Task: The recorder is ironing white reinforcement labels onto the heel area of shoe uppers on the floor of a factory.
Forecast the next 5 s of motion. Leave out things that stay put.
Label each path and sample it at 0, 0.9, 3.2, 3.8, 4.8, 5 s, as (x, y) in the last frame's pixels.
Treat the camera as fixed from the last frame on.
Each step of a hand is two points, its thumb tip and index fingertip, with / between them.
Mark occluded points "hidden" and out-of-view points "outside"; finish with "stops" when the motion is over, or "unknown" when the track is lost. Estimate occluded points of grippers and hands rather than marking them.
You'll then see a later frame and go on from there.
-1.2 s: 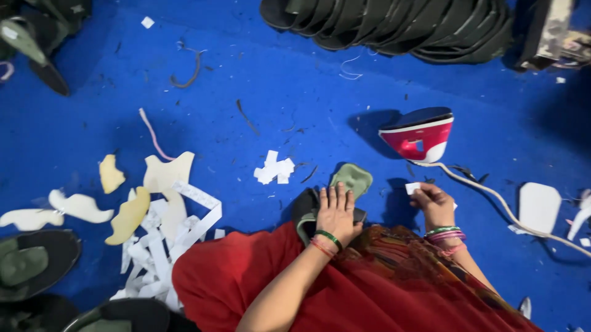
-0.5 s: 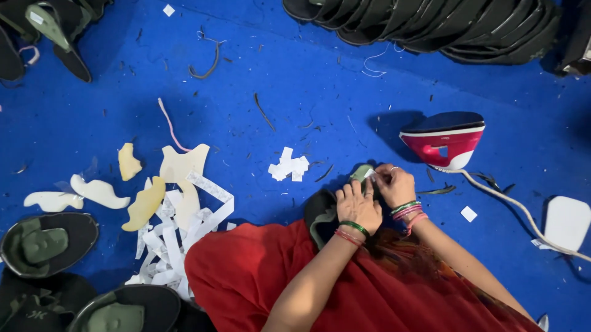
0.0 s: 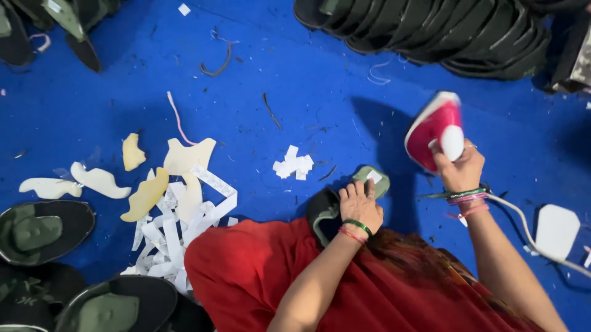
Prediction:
pink and white electric iron: (436, 132) (402, 174) hidden (447, 152) stops
black shoe upper with green tongue: (117, 305) (117, 305) (135, 312) (351, 192) (353, 206) (354, 213)
small white label: (463, 220) (463, 220) (463, 220) (463, 220) (444, 214) (419, 201)
left hand: (378, 207)/(369, 179) (389, 234)/(376, 198) outside (355, 207)/(312, 177) (387, 225)/(375, 203) (385, 235)/(376, 209)
right hand: (439, 146)/(448, 141) (370, 184)/(391, 160) (377, 150)/(371, 143) (381, 193)/(358, 190) (451, 218)/(450, 215) (426, 207)/(426, 201)

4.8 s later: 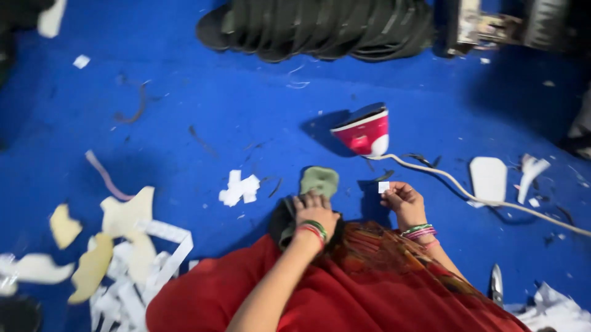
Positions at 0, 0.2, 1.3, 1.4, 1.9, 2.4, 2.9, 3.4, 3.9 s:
pink and white electric iron: (364, 131) (364, 131) (367, 128) (355, 128) (349, 165) (338, 161) (341, 157) (333, 166) (332, 134)
black shoe upper with green tongue: (305, 205) (308, 210) (309, 214) (310, 214) (311, 215) (314, 214) (315, 207) (309, 215) (321, 222)
small white label: (383, 187) (356, 182) (328, 184) (328, 184) hidden hidden hidden hidden (334, 193)
left hand: (337, 213)/(322, 196) (337, 223)/(325, 201) (336, 210)/(323, 186) (337, 211)/(324, 186) (351, 222)/(327, 201) (352, 229)/(330, 200) (351, 224)/(329, 197) (346, 229)/(326, 199) (332, 232)/(336, 219)
right hand: (391, 189)/(389, 187) (366, 186)/(365, 181) (367, 146)/(377, 141) (356, 145)/(363, 132) (329, 178)/(347, 157) (318, 169)/(334, 150) (321, 168)/(337, 147) (316, 173)/(332, 148) (328, 143)/(354, 128)

